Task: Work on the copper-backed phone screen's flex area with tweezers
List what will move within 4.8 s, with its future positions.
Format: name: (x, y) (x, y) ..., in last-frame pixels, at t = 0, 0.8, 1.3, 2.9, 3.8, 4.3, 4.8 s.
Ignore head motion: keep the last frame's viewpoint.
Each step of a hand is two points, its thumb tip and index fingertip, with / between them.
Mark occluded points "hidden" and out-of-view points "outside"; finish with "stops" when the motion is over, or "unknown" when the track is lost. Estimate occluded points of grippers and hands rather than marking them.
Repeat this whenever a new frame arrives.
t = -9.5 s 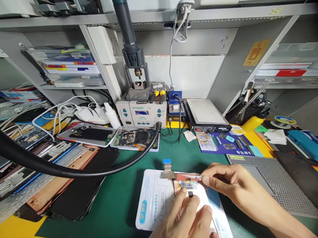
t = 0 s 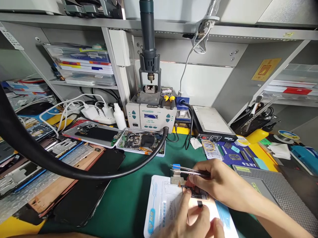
metal tweezers: (190, 172) (190, 167) (190, 165) (187, 162) (190, 168) (192, 161) (191, 159)
right hand: (189, 178)/(195, 191) (186, 173)/(191, 187) (187, 173)/(191, 184) (189, 174)/(196, 181) (192, 179)/(195, 185) (193, 178)/(192, 177) (193, 178)/(188, 171)

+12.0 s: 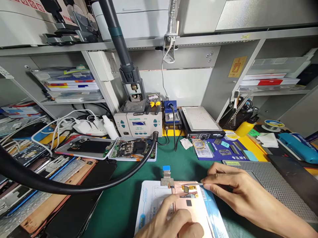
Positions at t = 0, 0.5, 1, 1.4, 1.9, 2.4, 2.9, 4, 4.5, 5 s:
metal tweezers: (196, 184) (196, 185) (196, 183) (196, 184) (196, 185) (195, 184) (195, 186) (190, 188) (190, 192) (192, 194)
right hand: (204, 184)/(208, 199) (204, 187)/(206, 200) (203, 183)/(205, 195) (201, 184)/(205, 197) (202, 186)/(210, 202) (202, 185)/(205, 198) (202, 186)/(206, 200) (199, 187)/(197, 200) (200, 188)/(200, 203) (202, 189)/(202, 204)

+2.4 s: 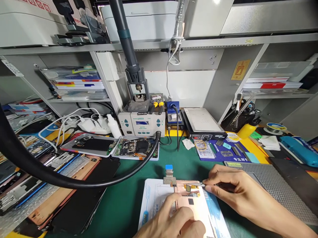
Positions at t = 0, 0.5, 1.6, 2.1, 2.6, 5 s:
metal tweezers: (197, 184) (197, 185) (192, 187) (193, 191) (195, 193) (207, 193)
right hand: (204, 184)/(207, 197) (204, 185)/(208, 199) (202, 186)/(200, 199) (202, 187)/(202, 202) (204, 189)/(204, 203) (219, 194)/(218, 205)

